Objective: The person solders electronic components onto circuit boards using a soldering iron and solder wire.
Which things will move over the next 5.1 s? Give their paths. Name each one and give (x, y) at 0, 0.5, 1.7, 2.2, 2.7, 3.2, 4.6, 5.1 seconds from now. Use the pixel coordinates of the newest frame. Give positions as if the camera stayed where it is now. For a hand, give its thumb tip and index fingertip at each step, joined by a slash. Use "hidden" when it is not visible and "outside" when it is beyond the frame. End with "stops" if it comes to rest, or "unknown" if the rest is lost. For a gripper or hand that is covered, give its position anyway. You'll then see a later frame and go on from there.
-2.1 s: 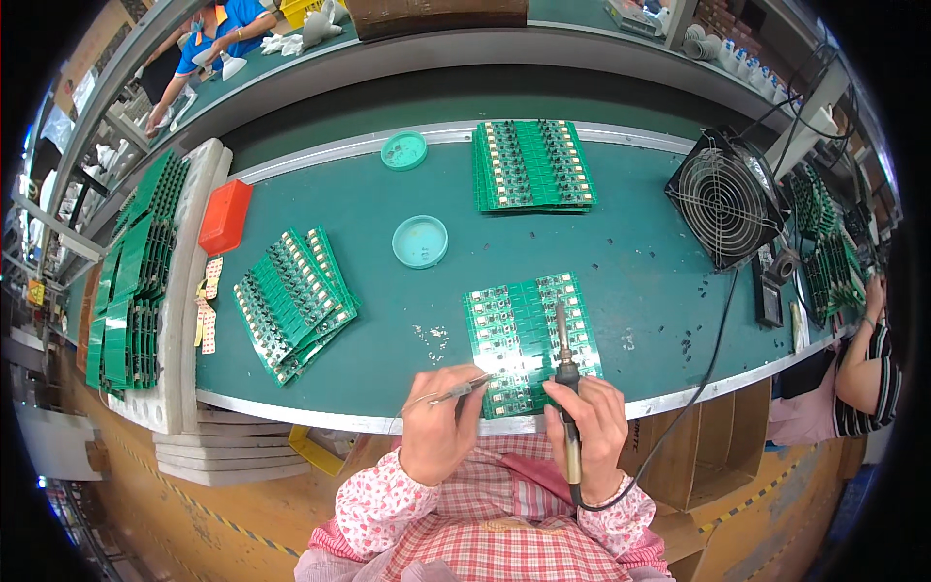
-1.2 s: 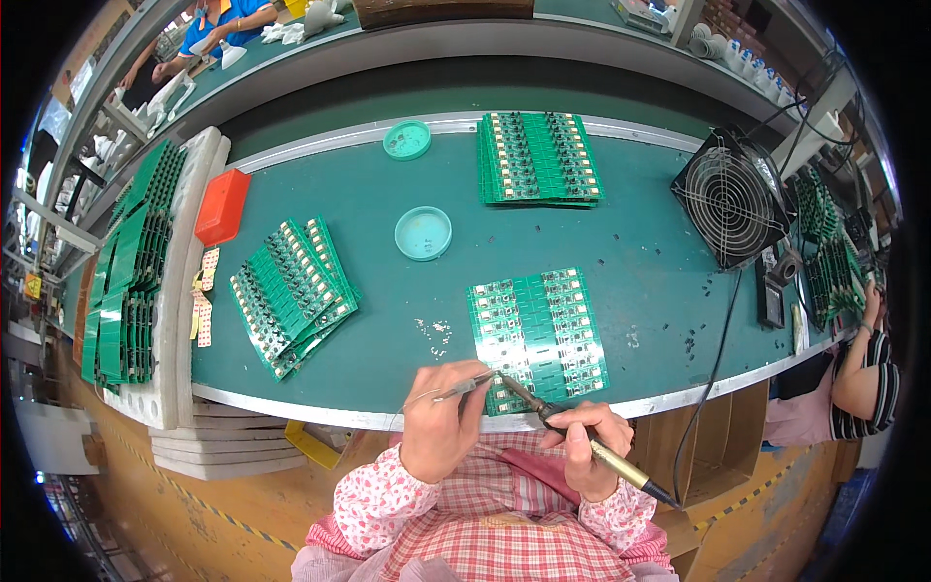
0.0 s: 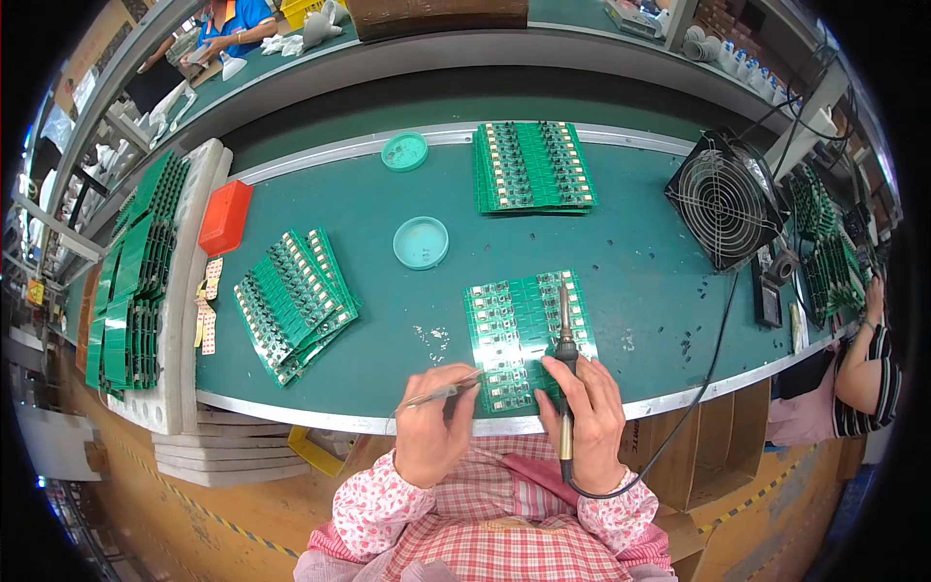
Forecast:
soldering iron: (566, 359) (549, 378) (585, 349) stops
metal tweezers: (442, 393) hidden (388, 364) stops
solder wire: (415, 400) (458, 413) (374, 364) (390, 360) stops
left hand: (471, 390)/(470, 375) (491, 421)/(508, 401) (413, 366)/(409, 356) stops
right hand: (546, 396)/(550, 359) (522, 422)/(528, 403) (562, 376)/(563, 361) unknown

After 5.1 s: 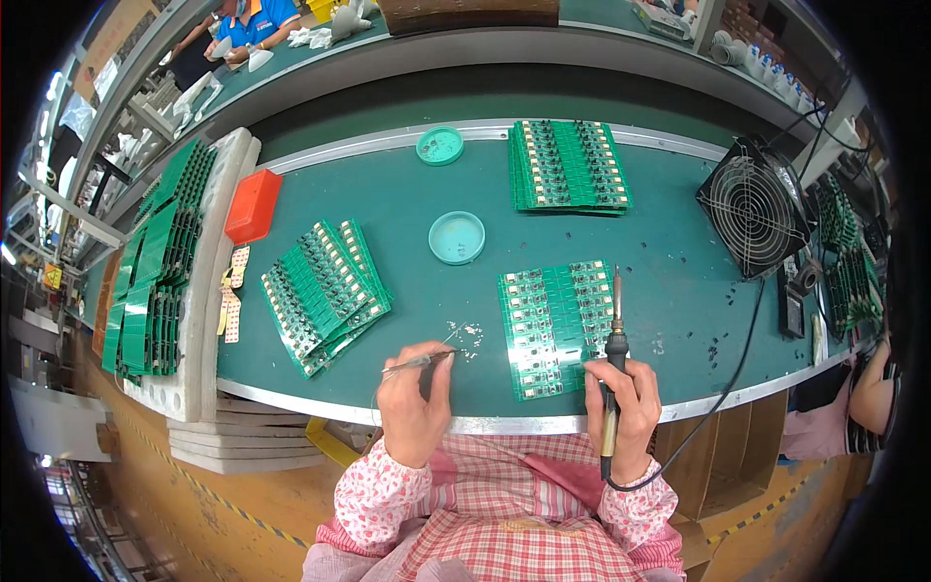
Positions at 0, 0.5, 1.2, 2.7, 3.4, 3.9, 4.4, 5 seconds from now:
soldering iron: (617, 354) (626, 363) (621, 368) (588, 413) (578, 421) (610, 402) (604, 339) (618, 347)
metal tweezers: (420, 361) (473, 375) (483, 383) (489, 384) (491, 384) (492, 384) (433, 371) (420, 357)
solder wire: (426, 354) (452, 375) (457, 384) (457, 387) (458, 389) (457, 388) (451, 359) (409, 359)
left hand: (444, 361)/(441, 353) (495, 379)/(500, 369) (501, 382)/(505, 368) (505, 384)/(510, 370) (507, 384)/(513, 371) (508, 384)/(513, 370) (467, 372)/(465, 359) (446, 359)/(441, 350)
right hand: (592, 380)/(594, 364) (603, 380)/(612, 367) (600, 385)/(610, 372) (590, 418)/(591, 416) (574, 430)/(580, 422) (597, 415)/(603, 405) (586, 378)/(591, 341) (599, 374)/(603, 348)

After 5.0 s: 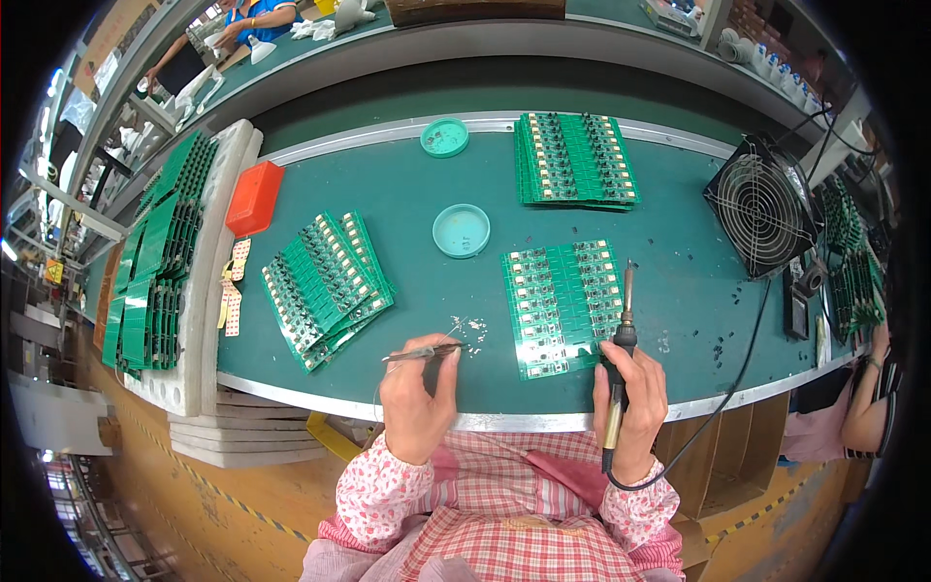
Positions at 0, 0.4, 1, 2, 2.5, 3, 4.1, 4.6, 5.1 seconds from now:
soldering iron: (624, 345) (622, 345) (622, 347) (625, 366) (614, 416) (610, 412) (590, 415) (597, 406) (621, 348)
metal tweezers: (423, 352) (425, 353) (427, 355) (491, 373) (494, 374) (494, 375) (497, 375) (494, 365) (518, 376)
solder wire: (412, 354) (413, 355) (414, 358) (464, 378) (465, 380) (465, 380) (467, 380) (463, 370) (483, 385)
right hand: (604, 372)/(609, 346) (603, 373)/(608, 347) (603, 373)/(608, 348) (606, 382)/(618, 370) (613, 429)/(614, 419) (605, 427)/(608, 417) (581, 422)/(588, 416) (592, 417)/(593, 412) (604, 381)/(613, 351)

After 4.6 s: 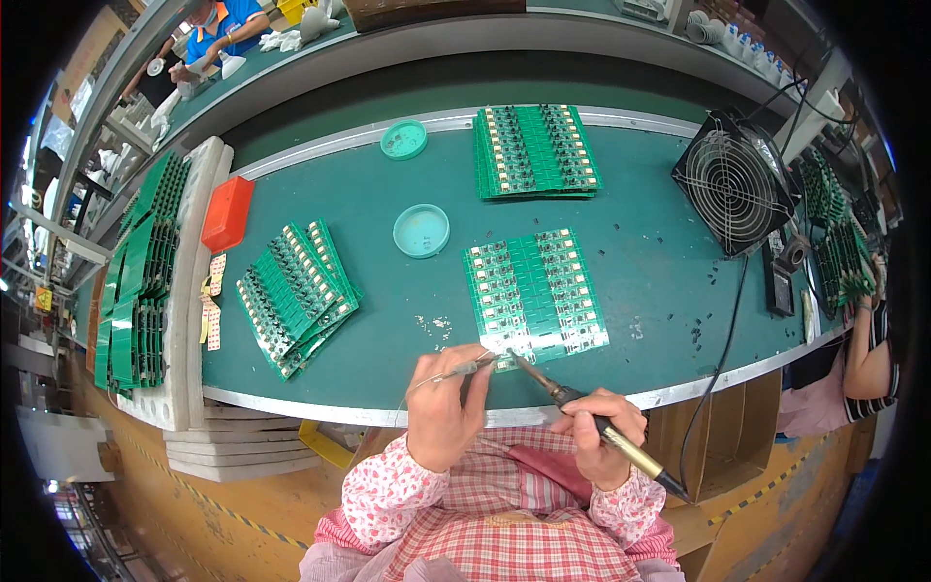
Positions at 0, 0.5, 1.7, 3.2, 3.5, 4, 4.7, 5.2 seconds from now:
soldering iron: (573, 403) (596, 341) (593, 346) (600, 372) (602, 381) (599, 382) (581, 420) (570, 418)
metal tweezers: (465, 368) (492, 377) (399, 371) (443, 367) (455, 375) (459, 378) stops
solder wire: (435, 375) (457, 389) (400, 365) (418, 369) (430, 378) stops
left hand: (483, 371)/(485, 358) (506, 380)/(504, 367) (422, 369)/(419, 359) (464, 370)/(467, 361) (479, 379)/(482, 365) (481, 380)/(484, 365) unknown
right hand: (568, 415)/(569, 409) (581, 377)/(587, 346) (573, 374)/(575, 349) (586, 388)/(594, 378) (587, 395)/(596, 386) (586, 395)/(593, 386) (578, 437)/(581, 427) (569, 435)/(573, 426)

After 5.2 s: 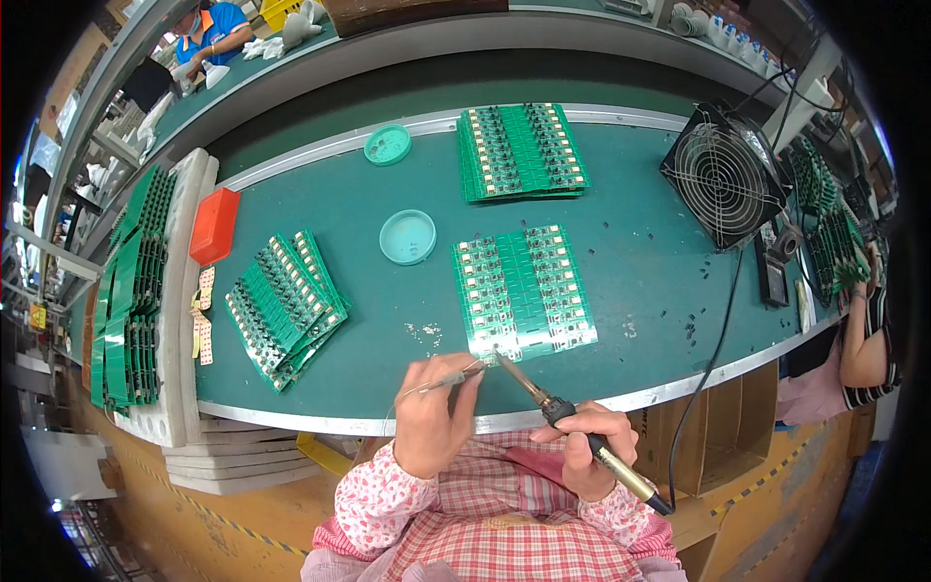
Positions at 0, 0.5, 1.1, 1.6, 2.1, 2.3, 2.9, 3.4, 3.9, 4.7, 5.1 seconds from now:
soldering iron: (561, 415) (548, 417) (542, 422) (613, 357) (636, 320) (649, 312) (592, 281) (548, 159) (585, 158) (574, 388) (547, 411)
metal tweezers: (452, 378) (454, 380) (455, 379) (450, 377) (453, 387) (449, 395) (388, 366) (241, 332) (271, 375) hidden hidden
solder wire: (425, 384) (425, 384) (426, 385) (424, 383) (430, 391) (426, 400) (414, 370) (330, 381) (260, 387) (455, 420) (434, 420)
green circuit board panel: (524, 292) (524, 292) (524, 292) (524, 292) (534, 294) (539, 290) (450, 286) (284, 306) stops
green circuit board panel: (525, 148) (525, 148) (525, 148) (525, 148) (525, 148) (525, 148) (525, 148) (529, 149) (546, 153) (548, 370) (557, 375)
left hand: (471, 378)/(473, 364) (470, 378)/(474, 365) (474, 378)/(476, 364) (471, 379)/(473, 365) (475, 390)/(477, 370) (475, 396)/(476, 379) (428, 383)/(420, 360) (273, 339)/(270, 327) (298, 367)/(285, 354) (503, 430)/(522, 415) (467, 460)/(491, 447)
right hand: (561, 432)/(564, 422) (545, 426)/(550, 421) (537, 437)/(543, 429) (592, 382)/(602, 358) (592, 346)/(620, 322) (609, 330)/(640, 313) (552, 318)/(586, 279) (523, 210)/(532, 160) (593, 202)/(575, 171) (563, 428)/(551, 410) (542, 454)/(536, 448)

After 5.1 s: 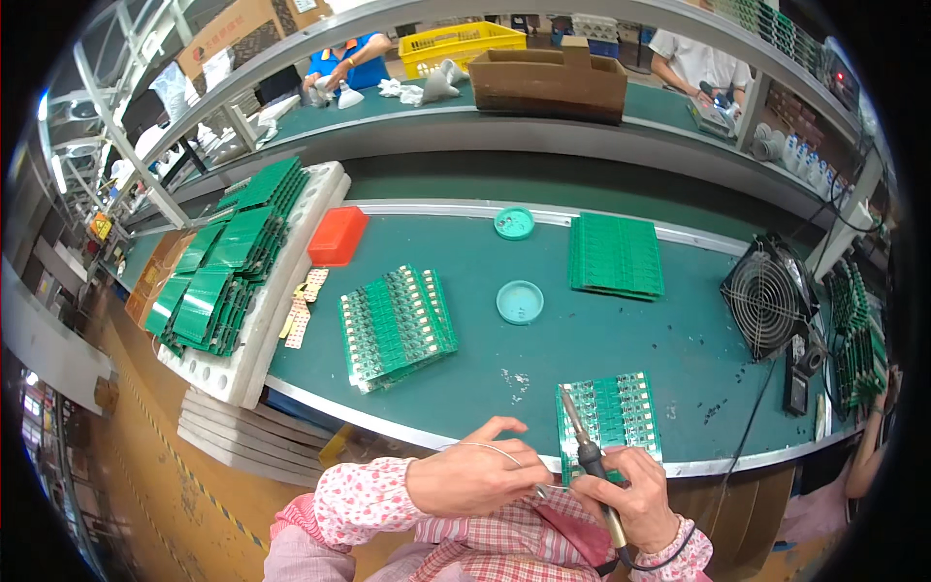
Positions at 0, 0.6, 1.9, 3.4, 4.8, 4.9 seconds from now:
soldering iron: (592, 460) (623, 417) (630, 416) (636, 420) (610, 422) (608, 422)
metal tweezers: hidden (454, 400) (464, 392) (529, 386) stops
solder wire: (498, 450) (475, 388) (473, 386) (521, 385) stops
left hand: (513, 490)/(539, 480) (483, 413)/(483, 401) (486, 400)/(489, 388) (544, 394)/(546, 383) stops
right hand: (578, 497)/(577, 487) (590, 448)/(605, 418) (598, 445)/(610, 417) (617, 441)/(628, 417) (610, 427)/(612, 422) (608, 426)/(610, 421)

